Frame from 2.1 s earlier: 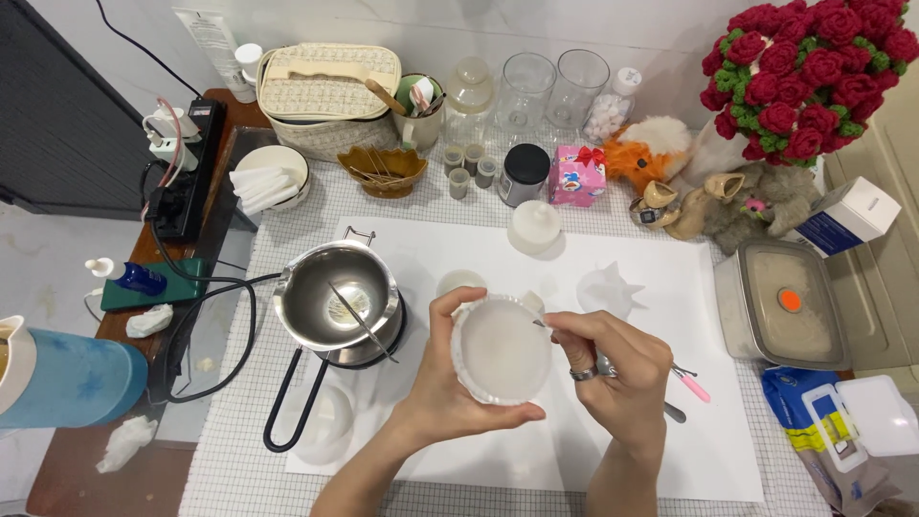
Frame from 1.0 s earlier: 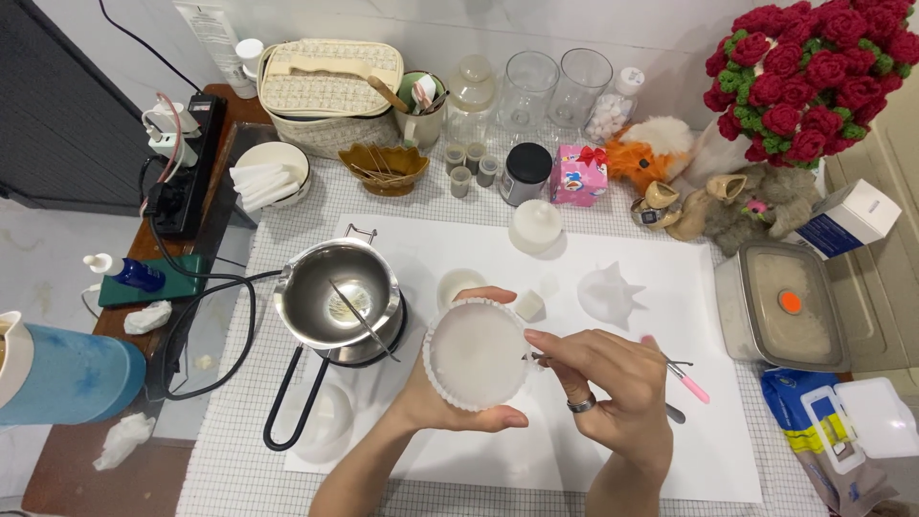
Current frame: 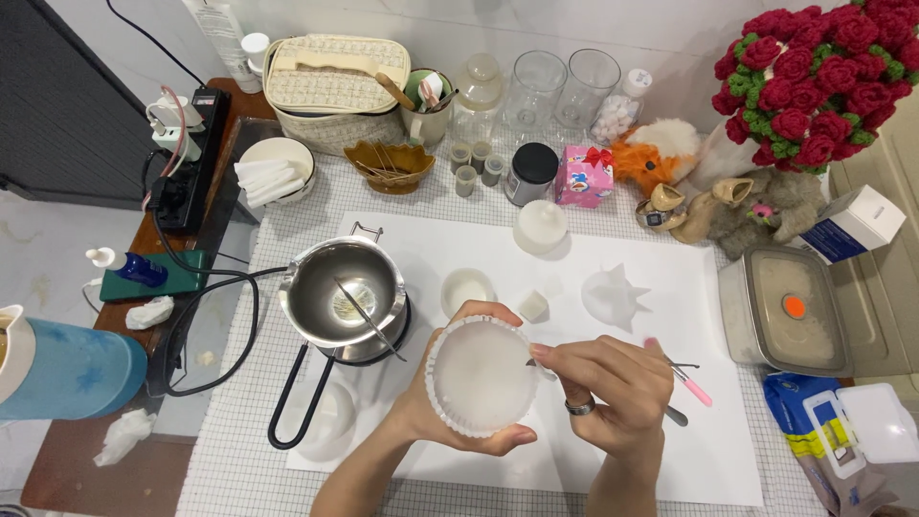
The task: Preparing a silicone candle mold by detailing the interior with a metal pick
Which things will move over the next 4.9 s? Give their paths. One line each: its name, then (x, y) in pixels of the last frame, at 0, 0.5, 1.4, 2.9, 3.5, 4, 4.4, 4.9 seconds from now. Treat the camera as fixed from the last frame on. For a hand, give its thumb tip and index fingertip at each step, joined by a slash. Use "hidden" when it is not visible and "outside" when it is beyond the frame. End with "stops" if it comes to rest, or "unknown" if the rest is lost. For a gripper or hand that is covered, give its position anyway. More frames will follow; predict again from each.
round translucent silicone mold: (481, 376) (478, 378) (488, 370) (494, 388) (499, 396) (503, 402) (510, 359) (511, 375)
thin metal pick: (534, 363) (544, 371) (582, 357) (546, 357) (543, 357) (547, 362) (565, 344) (559, 349)
left hand: (523, 441)/(517, 331) (510, 458)/(527, 343) (543, 427)/(522, 344) (537, 444)/(524, 336) (544, 449)/(534, 348) (543, 457)/(540, 354) (534, 419)/(493, 283) (564, 428)/(515, 311)
right hand: (592, 384)/(541, 352) (562, 364)/(542, 364) (606, 367)/(581, 345) (588, 365)/(545, 344) (585, 363)/(545, 353) (574, 357)/(551, 359) (593, 343)/(570, 342) (589, 348)/(557, 333)

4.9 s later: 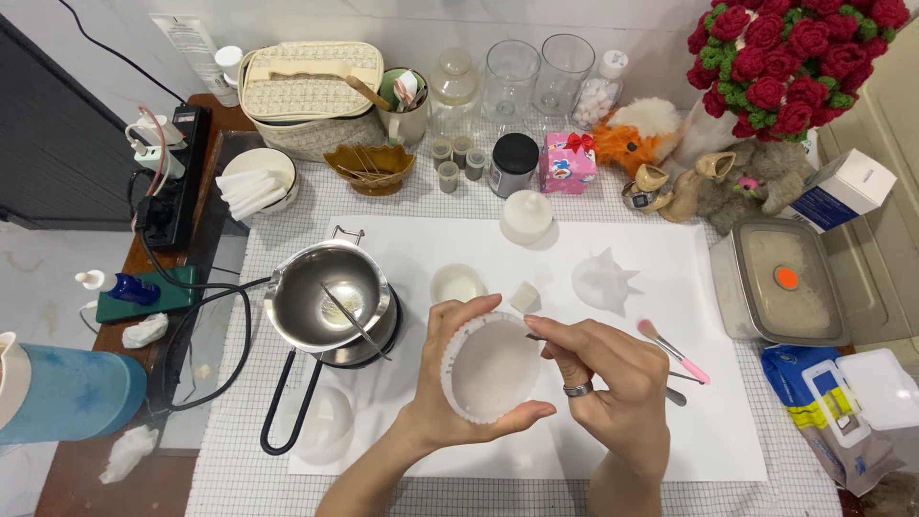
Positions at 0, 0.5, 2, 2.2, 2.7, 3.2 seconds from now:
round translucent silicone mold: (492, 368) (487, 382) (494, 384) (496, 377) (570, 296) (556, 300)
blue pitcher with white rim: (62, 392) (62, 392) (62, 392) (62, 392) (62, 392) (42, 386)
left hand: (548, 417)/(492, 303) (533, 433)/(506, 328) (534, 436)/(516, 331) (534, 443)/(512, 317) (320, 449)/(284, 415) (101, 375)/outside
right hand: (568, 335)/(534, 322) (573, 344)/(529, 336) (587, 376)/(529, 334) (580, 349)/(533, 331) (625, 299)/(594, 266) (610, 288)/(580, 267)

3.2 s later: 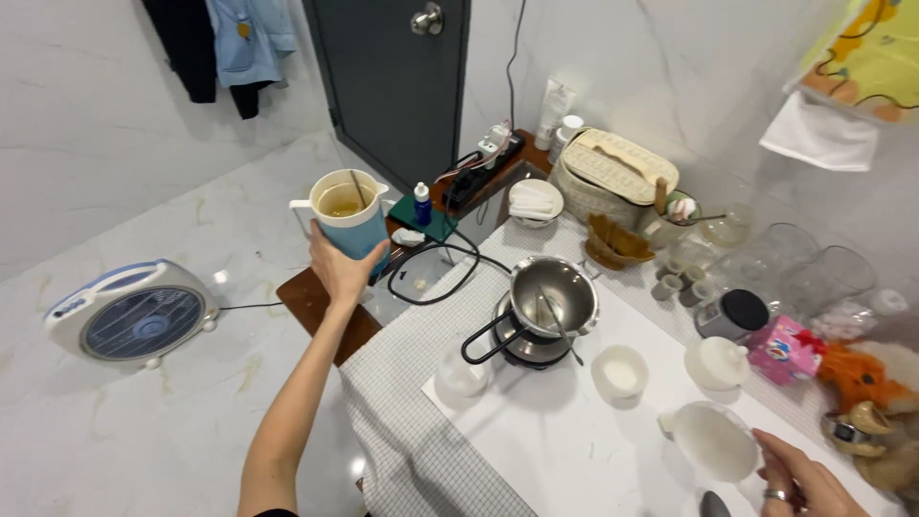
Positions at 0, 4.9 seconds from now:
round translucent silicone mold: (714, 439) (737, 435)
blue pitcher with white rim: (352, 223) (370, 460)
left hand: (385, 240)/(308, 217) (286, 511)/(386, 392)
right hand: (781, 469)/(760, 429) (799, 467)/(781, 425)

